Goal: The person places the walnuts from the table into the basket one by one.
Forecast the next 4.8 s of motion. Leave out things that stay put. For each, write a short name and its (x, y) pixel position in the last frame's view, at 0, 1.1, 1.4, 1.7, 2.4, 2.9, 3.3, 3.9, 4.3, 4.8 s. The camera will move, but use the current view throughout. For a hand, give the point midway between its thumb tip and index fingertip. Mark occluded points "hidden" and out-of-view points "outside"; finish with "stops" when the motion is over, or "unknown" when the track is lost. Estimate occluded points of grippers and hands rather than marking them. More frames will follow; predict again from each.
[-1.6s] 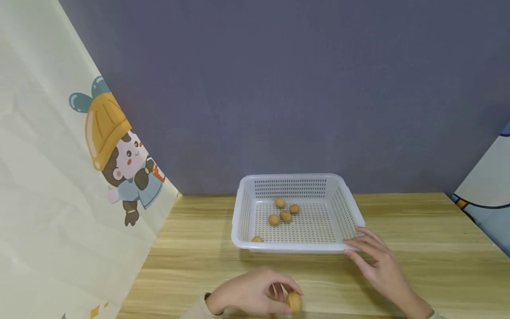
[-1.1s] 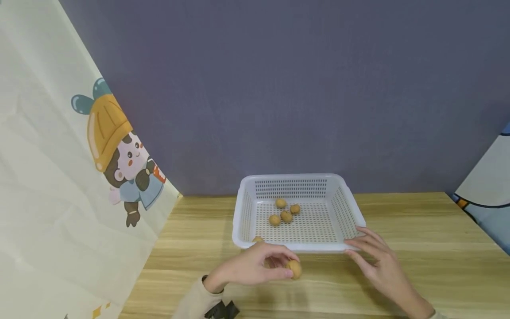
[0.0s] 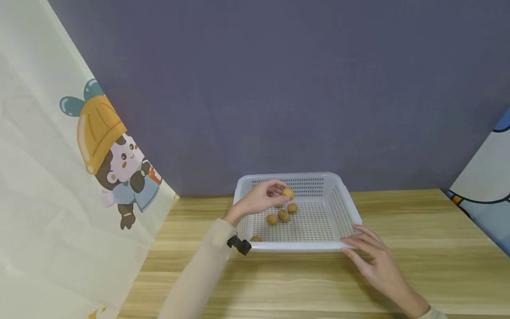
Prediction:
light brown walnut: (288, 194) (273, 195) (274, 201) (274, 208) stops
left hand: (291, 194) (278, 196) (277, 202) (277, 208) (275, 207) (282, 195) (297, 240) outside outside outside

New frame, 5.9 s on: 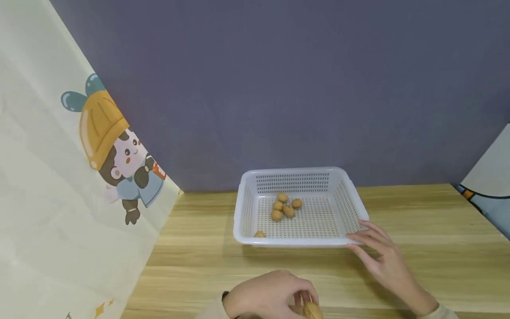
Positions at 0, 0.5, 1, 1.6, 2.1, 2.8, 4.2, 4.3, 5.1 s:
light brown walnut: (313, 312) (304, 270) (296, 207) (288, 182) (280, 179) (282, 195) (293, 199) stops
left hand: outside (309, 274) (299, 210) (292, 182) (285, 180) (287, 196) (287, 190) (288, 188) (308, 260)

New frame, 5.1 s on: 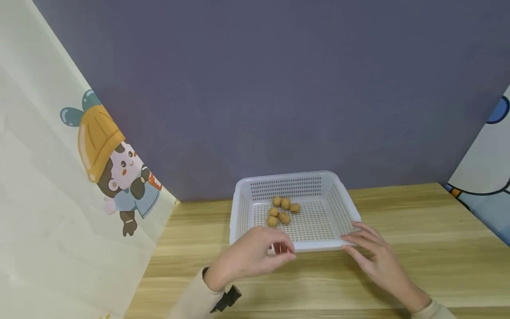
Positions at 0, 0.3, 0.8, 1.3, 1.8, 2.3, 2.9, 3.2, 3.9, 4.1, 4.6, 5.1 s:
light brown walnut: hidden hidden hidden hidden hidden hidden hidden (292, 310) (285, 244) (282, 225) (275, 193) (273, 184)
left hand: (298, 262) (308, 310) outside outside outside outside outside (296, 318) (289, 249) (286, 229) (279, 195) (279, 186)

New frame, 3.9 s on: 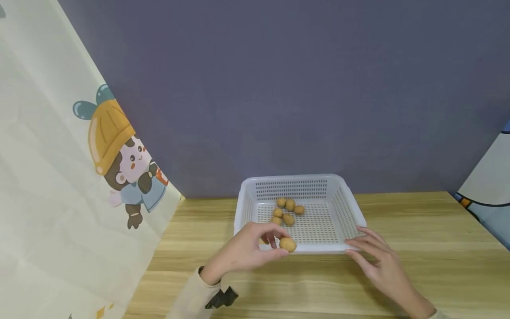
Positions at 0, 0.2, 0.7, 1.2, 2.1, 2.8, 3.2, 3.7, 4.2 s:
light brown walnut: (288, 245) (286, 226) (279, 194) (278, 185) (274, 202) (277, 203) (281, 204) (286, 207) (286, 207)
left hand: (292, 250) (290, 231) (284, 196) (284, 186) (278, 202) (280, 204) (281, 202) (290, 193) (291, 229)

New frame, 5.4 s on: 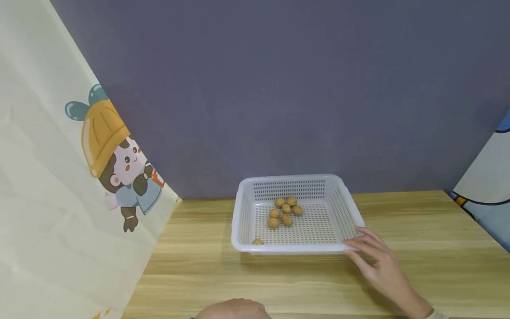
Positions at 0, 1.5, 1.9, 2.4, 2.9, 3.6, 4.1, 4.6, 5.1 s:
light brown walnut: hidden (274, 284) (276, 245) (275, 214) (279, 201) (281, 193) (281, 193) (279, 201) hidden
left hand: outside (277, 287) (279, 248) (279, 218) (283, 203) (284, 195) (284, 193) (281, 203) unknown

